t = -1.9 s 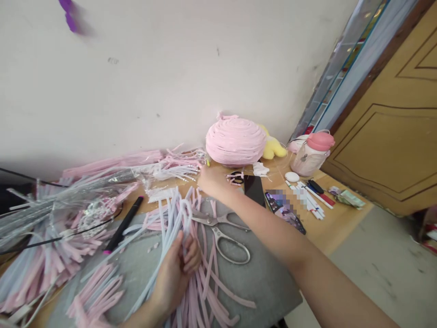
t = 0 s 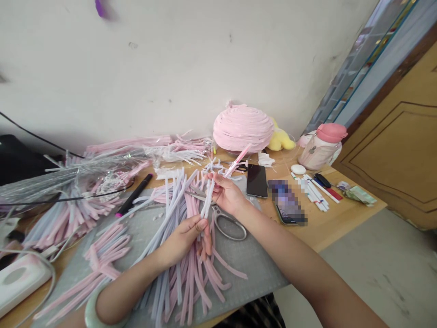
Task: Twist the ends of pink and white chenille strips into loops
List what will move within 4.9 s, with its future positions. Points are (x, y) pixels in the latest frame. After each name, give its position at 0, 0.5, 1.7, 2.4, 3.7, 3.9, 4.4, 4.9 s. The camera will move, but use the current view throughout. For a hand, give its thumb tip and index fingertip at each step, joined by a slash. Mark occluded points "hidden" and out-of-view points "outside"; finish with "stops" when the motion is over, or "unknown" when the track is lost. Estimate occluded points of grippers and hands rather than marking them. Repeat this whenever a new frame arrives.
bluish-white chenille strip: (208, 200) (198, 214) (187, 211) (196, 223) (148, 199) (149, 199) (149, 210) (146, 228)
thin pink pen: (236, 163) (221, 168) (217, 168) (215, 169) (184, 195) (184, 195) (187, 197) (186, 203)
left hand: (211, 220)/(209, 237) (201, 208)/(210, 214) (187, 198)/(187, 227) (197, 203)/(204, 206) (158, 181)/(160, 181) (154, 179)/(159, 181) (166, 186)/(168, 188) (174, 186)/(166, 181)
right hand: (212, 175)/(211, 177) (200, 188)/(196, 189) (198, 190)/(192, 191) (197, 191)/(192, 193) (189, 202)/(200, 208) (190, 201)/(202, 208) (189, 204)/(203, 211) (187, 209)/(199, 212)

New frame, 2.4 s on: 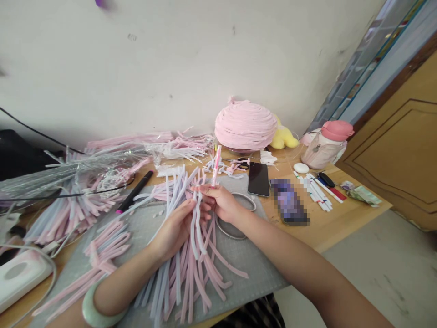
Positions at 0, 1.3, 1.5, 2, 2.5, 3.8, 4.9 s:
bluish-white chenille strip: (197, 221) (147, 197) (149, 197) (149, 209) (146, 227) (147, 236) (183, 233)
thin pink pen: (216, 167) (185, 193) (185, 193) (188, 195) (186, 201) (186, 194) (185, 196)
left hand: (198, 202)/(205, 205) (158, 179)/(160, 179) (153, 177)/(159, 179) (166, 184)/(168, 186) (174, 184)/(167, 178) (185, 193)/(187, 192) (193, 196)/(191, 195)
right hand: (198, 189)/(193, 191) (190, 201)/(201, 207) (191, 199)/(203, 207) (189, 202)/(204, 209) (188, 207)/(200, 210) (190, 200)/(201, 208) (187, 206)/(187, 202)

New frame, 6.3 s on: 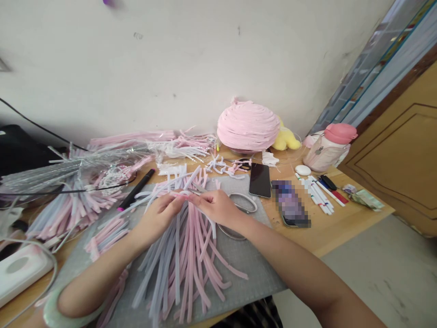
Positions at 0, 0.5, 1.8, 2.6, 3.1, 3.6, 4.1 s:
bluish-white chenille strip: (184, 196) (184, 196) (195, 216) (195, 215) (198, 215) (191, 201) (188, 203)
thin pink pen: (186, 196) (187, 197) (201, 203) (201, 203) (200, 206) (194, 206) (193, 210)
left hand: (186, 197)/(180, 211) (184, 193)/(175, 211) (180, 191)/(169, 210) (180, 191)/(169, 210) (183, 190)/(172, 213) (190, 197)/(186, 210) (188, 199)/(188, 211)
right hand: (190, 199)/(210, 209) (190, 200)/(210, 210) (311, 191)/(296, 194) (314, 192)/(297, 196) (264, 186)/(256, 190) (194, 208)/(205, 216) (194, 207)/(197, 213)

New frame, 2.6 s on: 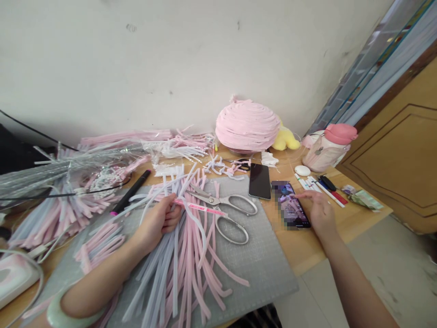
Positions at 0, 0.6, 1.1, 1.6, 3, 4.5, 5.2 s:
bluish-white chenille strip: (193, 220) (196, 220) (189, 205) (186, 207) (156, 217) (179, 211) (164, 264)
thin pink pen: (200, 208) (204, 208) (201, 206) (203, 202) (228, 191) stops
black marker with magenta end: (131, 192) (131, 192) (131, 192) (131, 192) (170, 206) (181, 205) (172, 203)
left hand: (177, 195)/(166, 215) (180, 194)/(169, 218) (188, 201)/(184, 215) (186, 204)/(186, 215) (145, 221)/(149, 220) (144, 235)/(141, 239) (166, 243)/(164, 219)
right hand: (315, 194)/(298, 198) (265, 190)/(257, 192) (192, 212)/(204, 220) (193, 211)/(195, 217) (151, 222)/(161, 226) (157, 215)/(170, 233) (150, 229)/(169, 232)

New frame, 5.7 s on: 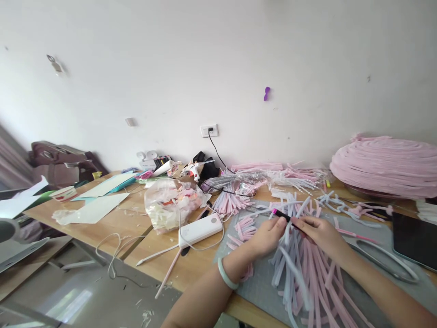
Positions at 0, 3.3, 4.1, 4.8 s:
bluish-white chenille strip: (290, 258) hidden (263, 243) (313, 221)
black marker with magenta end: (287, 218) (302, 214) stops
green bamboo stick: hidden hidden (227, 184) (297, 224)

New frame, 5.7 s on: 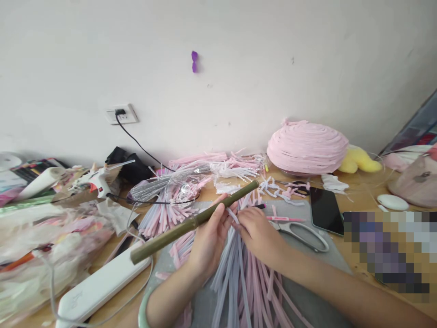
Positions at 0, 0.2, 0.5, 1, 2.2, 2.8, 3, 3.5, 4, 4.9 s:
bluish-white chenille strip: (234, 219) (231, 228) (231, 232) (233, 242) (239, 217) (233, 209) (232, 211) (243, 223) (238, 212) (237, 209)
green bamboo stick: (198, 220) (195, 218) (209, 206) (210, 211) (207, 209) (219, 207) (206, 207) (235, 221) (204, 210) (227, 210)
left hand: (223, 204)/(224, 194) (223, 205)/(223, 194) (223, 204)/(222, 196) (230, 210)/(227, 201) (229, 211)/(225, 206) (223, 208)/(220, 203) (224, 207)/(220, 203) (226, 218)/(223, 212) (230, 213)/(225, 208) (223, 206)/(225, 204)
right hand: (233, 228)/(233, 228) (236, 236)/(242, 245) (237, 253)/(246, 258) (243, 263)/(248, 265) (259, 228)/(254, 239) (240, 216)/(237, 227) (239, 235)/(235, 241) (251, 210)/(250, 221) (247, 224)/(246, 233) (247, 207)/(244, 216)

